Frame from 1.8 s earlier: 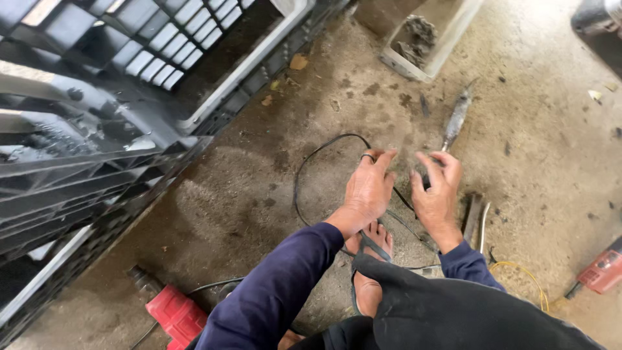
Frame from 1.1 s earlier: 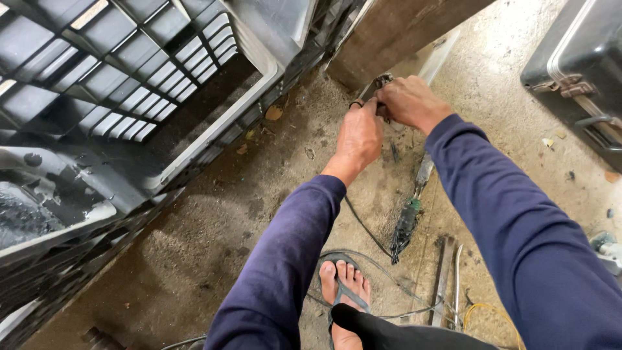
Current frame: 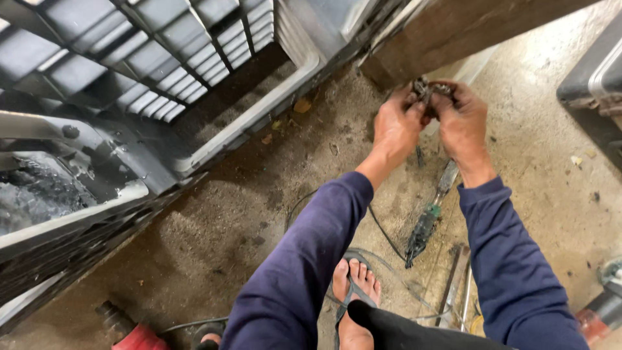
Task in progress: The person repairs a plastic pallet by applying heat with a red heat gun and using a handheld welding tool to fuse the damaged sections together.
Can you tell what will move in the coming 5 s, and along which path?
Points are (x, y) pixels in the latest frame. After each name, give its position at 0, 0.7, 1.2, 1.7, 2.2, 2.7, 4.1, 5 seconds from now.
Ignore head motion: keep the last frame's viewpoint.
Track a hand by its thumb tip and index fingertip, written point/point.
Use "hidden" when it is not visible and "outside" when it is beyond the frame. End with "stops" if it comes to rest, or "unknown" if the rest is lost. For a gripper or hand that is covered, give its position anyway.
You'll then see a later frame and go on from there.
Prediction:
red heat gun: (139, 339) (139, 339) (139, 339) (139, 339) (139, 339) (139, 339) (139, 339) outside
dirty grey rag: (426, 93) (300, 173) (11, 242) hidden hidden hidden hidden hidden
left hand: (418, 107)/(411, 92) (291, 191)/(283, 167) outside outside outside outside (62, 297)/(50, 278) outside
right hand: (433, 100)/(428, 93) (305, 204)/(293, 166) outside (17, 298)/outside (72, 292)/(55, 285) (107, 274)/(94, 265) (181, 224)/(176, 207) outside

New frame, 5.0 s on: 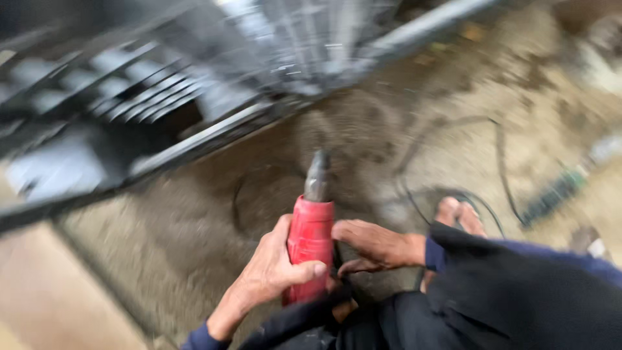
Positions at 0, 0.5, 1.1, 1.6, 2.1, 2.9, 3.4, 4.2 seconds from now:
red heat gun: (310, 243) (535, 199) outside outside outside hidden hidden hidden
dark grey plastic pallet: (204, 78) (204, 78) (204, 78) (204, 78) (204, 78) (204, 78) (176, 22) outside
left hand: (319, 263)/(302, 221) (558, 182)/(526, 185) (467, 262)/(478, 253) (509, 341)/(507, 349) (451, 275)/(458, 270) (410, 197)/(429, 177) (227, 134)/(190, 134) (253, 103)/(220, 52)
right hand: (340, 268)/(324, 235) (450, 232)/(457, 217) outside (591, 302)/outside (587, 304)/(618, 299) (432, 206)/(430, 192) (396, 27)/outside (456, 31)/outside

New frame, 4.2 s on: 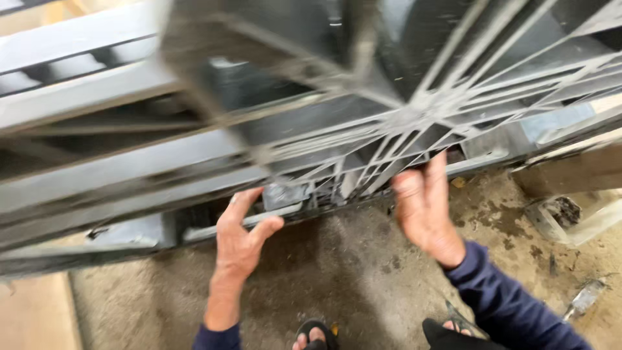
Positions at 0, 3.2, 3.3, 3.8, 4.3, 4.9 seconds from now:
dark grey plastic pallet: (301, 117) (284, 148) (278, 149) (272, 148) (304, 133) (315, 178)
left hand: (282, 218)/(261, 187) (379, 196)/(370, 187) (376, 182)/(367, 171) (387, 162)/(385, 145) (413, 153)/(413, 143) (566, 256)/(561, 252)
right hand: (399, 175)/(405, 139) outside unknown

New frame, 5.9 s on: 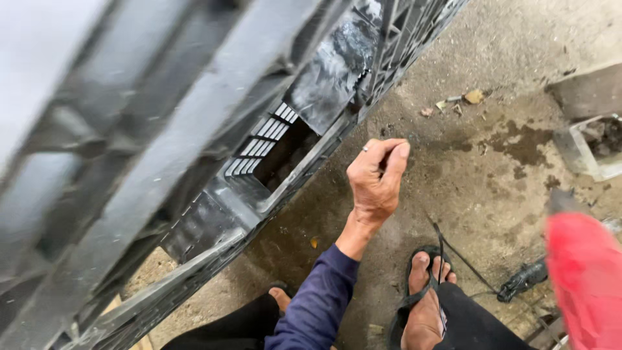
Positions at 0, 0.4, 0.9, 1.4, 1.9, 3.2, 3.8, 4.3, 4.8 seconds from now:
red heat gun: (589, 282) (389, 226) (339, 187) (311, 190) (298, 209) (237, 236) hidden (258, 201) (278, 165)
left hand: (402, 150)/(400, 147) (404, 241)/(423, 214) (383, 262)/(393, 226) (369, 254)/(378, 228) (355, 230)/(358, 210) (354, 202)/(352, 206) (348, 184)/(346, 195) (349, 203)/(345, 194) (359, 211)/(357, 209)
right hand: (557, 328)/(586, 315) (441, 286)/(439, 232) (380, 265)/(385, 208) (354, 277)/(352, 205) (338, 273)/(339, 196) (370, 86)/(411, 10) (385, 38)/outside (374, 55)/outside (369, 38)/outside

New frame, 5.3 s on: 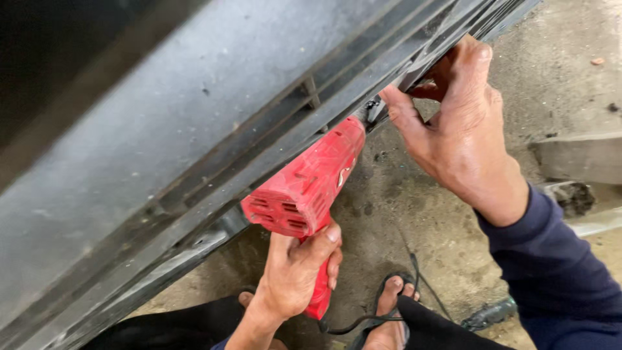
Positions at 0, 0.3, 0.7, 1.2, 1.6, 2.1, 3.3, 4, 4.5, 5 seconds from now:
red heat gun: (307, 183) (310, 176) (306, 176) (326, 185) (322, 193) stops
left hand: (334, 233)/(329, 224) (336, 227)/(333, 220) (329, 231)/(326, 197) (337, 248)/(333, 208) (337, 263)/(344, 208) (340, 265)/(348, 212) (342, 266)/(351, 215) stops
right hand: (387, 82)/(439, 35) (393, 93)/(446, 37) (373, 187)/(387, 175) (339, 283)/(355, 187) (328, 288)/(349, 196) (328, 291)/(352, 201) stops

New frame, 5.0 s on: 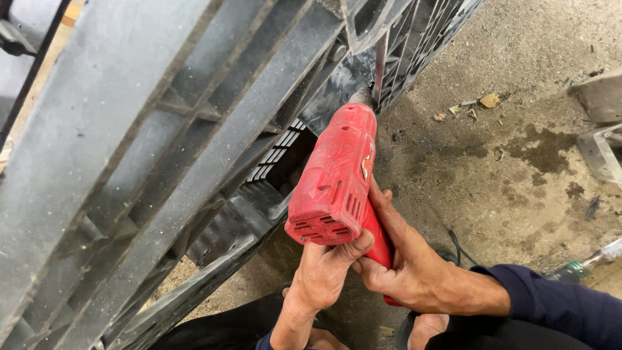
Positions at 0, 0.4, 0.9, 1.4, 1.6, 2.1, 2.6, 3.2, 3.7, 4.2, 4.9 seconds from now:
right hand: (363, 265)/(369, 179) (366, 265)/(370, 178) (362, 266)/(371, 180) (363, 265)/(372, 178) (363, 265)/(369, 178) (364, 267)/(367, 177) (366, 276)/(362, 186) (368, 274)/(372, 187) stops

